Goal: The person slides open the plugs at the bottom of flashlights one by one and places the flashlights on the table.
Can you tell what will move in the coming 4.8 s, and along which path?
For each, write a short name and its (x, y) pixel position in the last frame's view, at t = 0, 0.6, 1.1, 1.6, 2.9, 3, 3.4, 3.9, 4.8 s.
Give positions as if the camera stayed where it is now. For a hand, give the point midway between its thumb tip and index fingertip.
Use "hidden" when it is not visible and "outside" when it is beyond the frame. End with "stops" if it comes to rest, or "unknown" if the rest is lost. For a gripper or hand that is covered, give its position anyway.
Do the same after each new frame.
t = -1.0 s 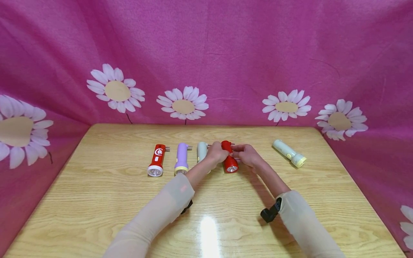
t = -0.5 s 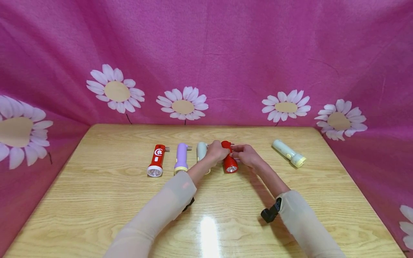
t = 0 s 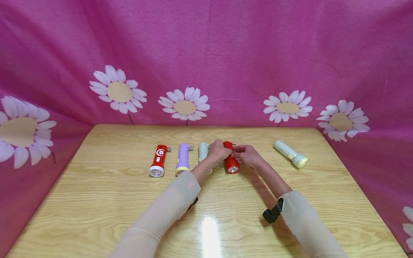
right hand: (233, 150) (237, 148) (250, 144) (265, 142) (281, 143) (281, 144) (281, 146) stops

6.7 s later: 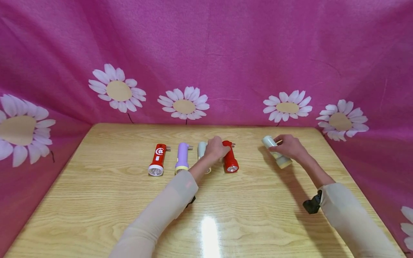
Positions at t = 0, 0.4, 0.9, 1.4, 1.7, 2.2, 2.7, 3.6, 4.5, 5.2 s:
pale green flashlight with yellow rim: (277, 152) (271, 152) (265, 152) (259, 152) (257, 152) (254, 151) stops
left hand: (228, 148) (226, 139) (233, 136) (241, 136) (244, 137) (249, 141) (249, 140) (252, 139) (248, 134) (249, 135)
right hand: (271, 146) (266, 146) (259, 145) (255, 146) (253, 146) stops

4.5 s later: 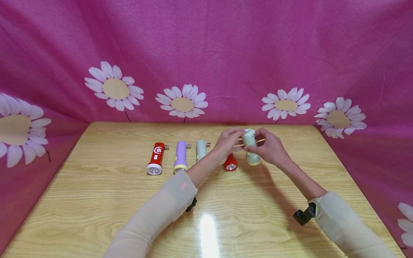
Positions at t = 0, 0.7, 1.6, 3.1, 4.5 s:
left hand: (247, 132) (247, 133) (248, 134) (251, 140) (251, 141)

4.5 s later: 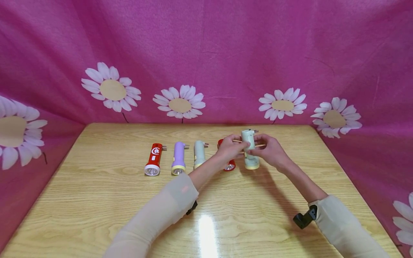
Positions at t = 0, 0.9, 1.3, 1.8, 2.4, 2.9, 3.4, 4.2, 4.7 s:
left hand: (249, 141) (249, 143) (250, 146) (250, 148) stops

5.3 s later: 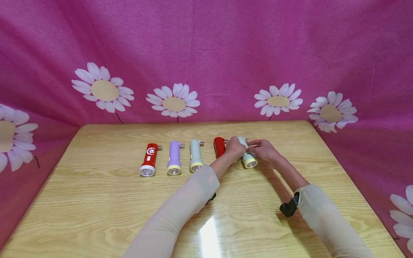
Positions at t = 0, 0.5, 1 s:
left hand: (244, 146) (244, 146) (240, 136)

